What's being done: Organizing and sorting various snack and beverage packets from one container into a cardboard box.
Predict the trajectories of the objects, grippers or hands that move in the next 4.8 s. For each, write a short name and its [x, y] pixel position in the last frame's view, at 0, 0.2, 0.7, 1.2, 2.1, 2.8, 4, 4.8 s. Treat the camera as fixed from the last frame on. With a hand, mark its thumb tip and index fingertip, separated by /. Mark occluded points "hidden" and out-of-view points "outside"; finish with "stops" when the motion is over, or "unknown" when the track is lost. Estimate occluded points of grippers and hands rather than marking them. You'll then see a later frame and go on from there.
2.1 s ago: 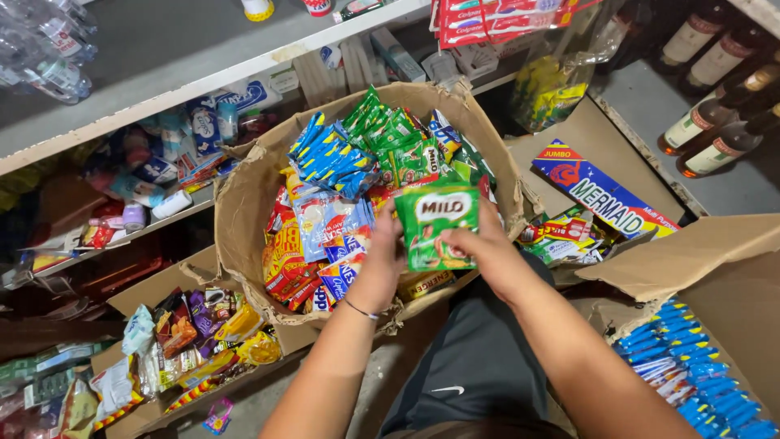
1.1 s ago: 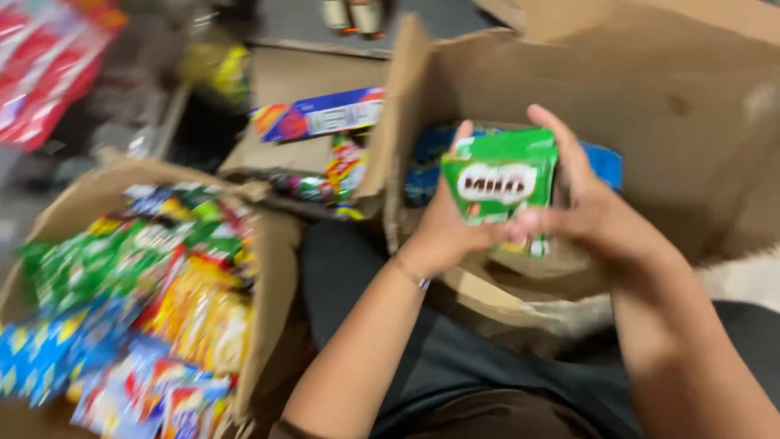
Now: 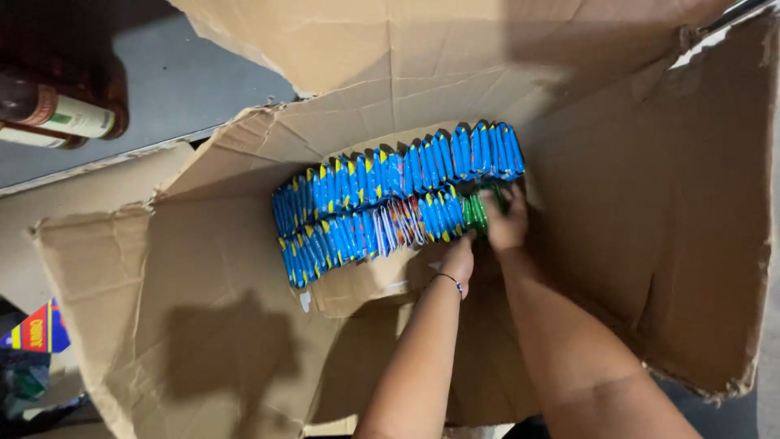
small stack of green Milo sachets: [483, 207] [487, 192] [489, 198] hidden hidden hidden hidden hidden
left hand: [473, 233]/[471, 236] [466, 214]/[472, 212] [467, 222]/[471, 227] [418, 272]/[433, 272] outside outside outside outside
right hand: [485, 195]/[510, 181] [516, 194]/[504, 192] [531, 202]/[533, 198] [460, 228]/[441, 214] outside outside outside outside

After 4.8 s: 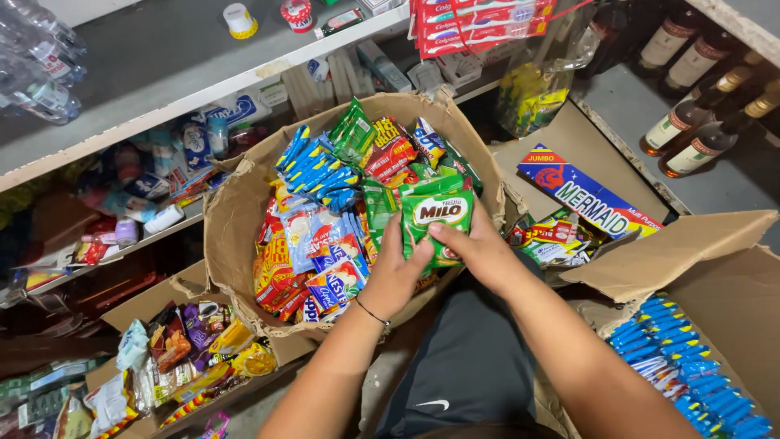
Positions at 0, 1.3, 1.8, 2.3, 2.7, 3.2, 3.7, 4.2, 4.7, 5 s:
long strip of green Milo sachets: [433, 217] [466, 203] [444, 211] [451, 216] [473, 197] [458, 205] [521, 234] [688, 330] [694, 365] [678, 372]
left hand: [428, 239]/[413, 208] [431, 284]/[415, 231] [384, 224]/[395, 194] [394, 244]/[401, 197] [382, 218]/[390, 207] [419, 257]/[406, 214] [414, 217]/[450, 207] [687, 331]/[673, 259] [725, 352]/[723, 325] [703, 348]/[701, 340]
right hand: [435, 227]/[438, 199] [488, 207]/[481, 186] [454, 212]/[445, 194] [460, 223]/[452, 193] [520, 197]/[485, 178] [498, 193]/[471, 187] [576, 235]/[530, 219] [732, 371]/[764, 291] [721, 384]/outside [734, 382]/[738, 369]

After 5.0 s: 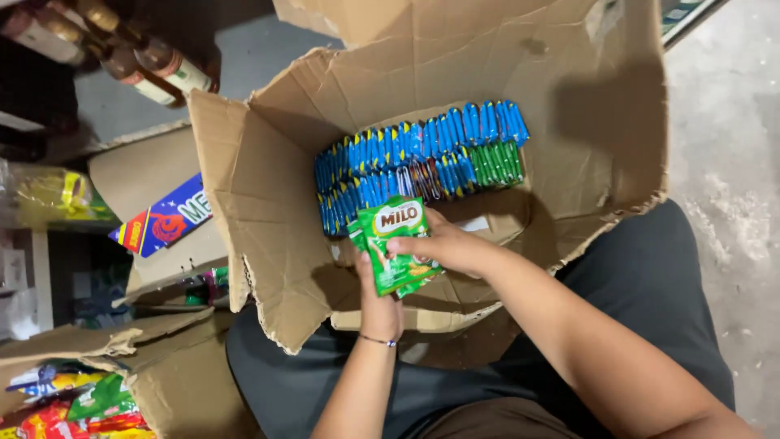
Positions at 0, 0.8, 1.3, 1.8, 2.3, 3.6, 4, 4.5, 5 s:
long strip of green Milo sachets: [397, 246] [432, 209] [401, 203] [394, 183] [389, 191] [330, 327] stops
left hand: [361, 256]/[367, 228] [381, 229]/[396, 229] [369, 216]/[389, 216] [357, 193]/[367, 179] [346, 192]/[363, 177] outside outside outside outside
right hand: [394, 249]/[400, 206] [417, 214]/[441, 180] [421, 177]/[426, 167] [412, 169]/[418, 161] [411, 153]/[407, 162] [196, 403]/[193, 406] outside outside outside

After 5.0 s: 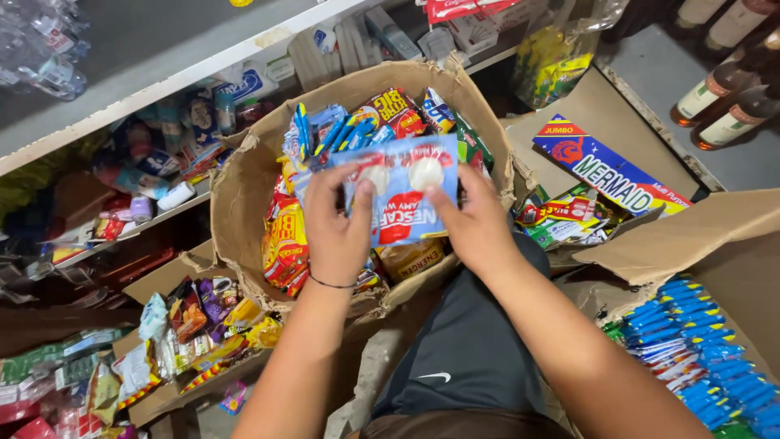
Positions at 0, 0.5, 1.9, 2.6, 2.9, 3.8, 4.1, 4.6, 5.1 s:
strip of light blue Nescafe sachets: [396, 191] [455, 185] [452, 212] [409, 219] [443, 188] [403, 236] [441, 151] [362, 204] [373, 166]
left hand: [367, 186]/[352, 172] [412, 267]/[397, 209] [366, 218]/[372, 197] [369, 277]/[370, 205] [351, 235]/[352, 219] [393, 290]/[354, 208] [385, 264]/[371, 223] [288, 224]/[337, 192] [343, 268]/[345, 206]
right hand: [428, 191]/[432, 176] [520, 146]/[514, 140] [482, 190]/[493, 146] [435, 218]/[429, 201] [487, 177]/[478, 149] [439, 271]/[435, 200] [452, 195]/[472, 121] [375, 197]/[387, 165] [389, 165]/[402, 120]

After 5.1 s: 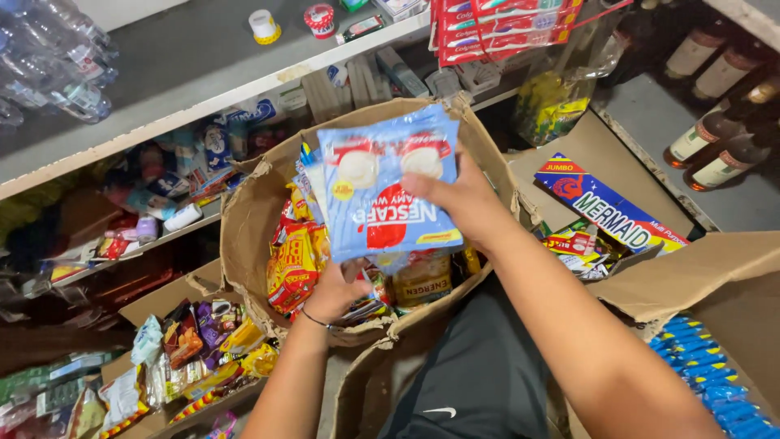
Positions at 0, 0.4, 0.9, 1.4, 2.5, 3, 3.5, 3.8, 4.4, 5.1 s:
strip of light blue Nescafe sachets: [388, 185] [445, 233] outside outside [641, 360] [604, 378] [620, 373] [614, 364] hidden hidden
strip of bright blue and yellow sachets: [342, 165] [342, 165] [342, 165] [342, 165] [342, 165] [342, 165] [342, 165] [342, 165] [342, 165] [412, 213]
left hand: [355, 284]/[357, 223] [356, 221]/[394, 191] outside/[633, 343] [712, 370]/[704, 335] [716, 419]/[715, 399] [645, 422]/[638, 409] [648, 422]/[648, 417] [676, 427]/[692, 416] [496, 251]/[497, 242] [410, 216]/[402, 206]
right hand: [407, 185]/[419, 144] [479, 230]/[472, 202] outside/[658, 423] outside [722, 405]/[718, 376] [648, 411]/[623, 400] [677, 424]/[654, 421] outside/[778, 406] [539, 233]/[517, 223] [424, 234]/[439, 208]

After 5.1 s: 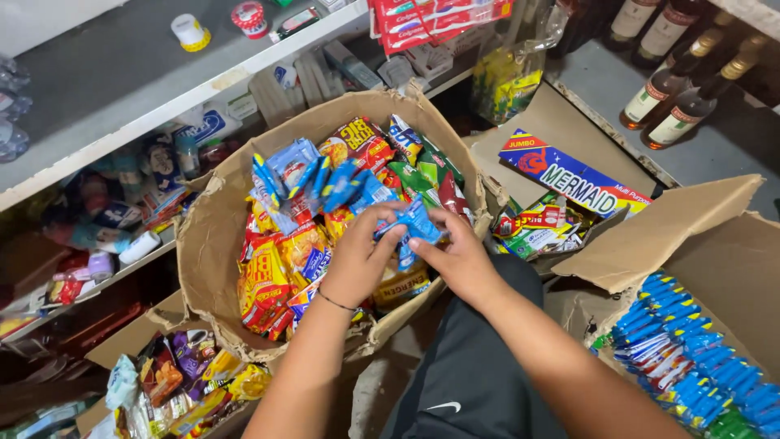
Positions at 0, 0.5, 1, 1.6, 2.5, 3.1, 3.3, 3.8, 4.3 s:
strip of bright blue and yellow sachets: [396, 219] [389, 225] [382, 173] [368, 224] [361, 229] [352, 240] [355, 241] [383, 195] [359, 238]
left hand: [399, 231]/[389, 221] [385, 261]/[382, 237] [337, 241]/[339, 233] [354, 266]/[325, 241] [296, 240]/[312, 220] [315, 253]/[283, 219] [289, 269]/[275, 217] [307, 253]/[309, 238] [287, 272]/[290, 222]
right hand: [415, 246]/[426, 217] [407, 252]/[415, 206] [350, 196]/[350, 182] [347, 239]/[354, 197] [350, 231]/[350, 186] [333, 261]/[342, 187] [329, 258]/[335, 227] [354, 216]/[336, 205] [335, 265]/[330, 204]

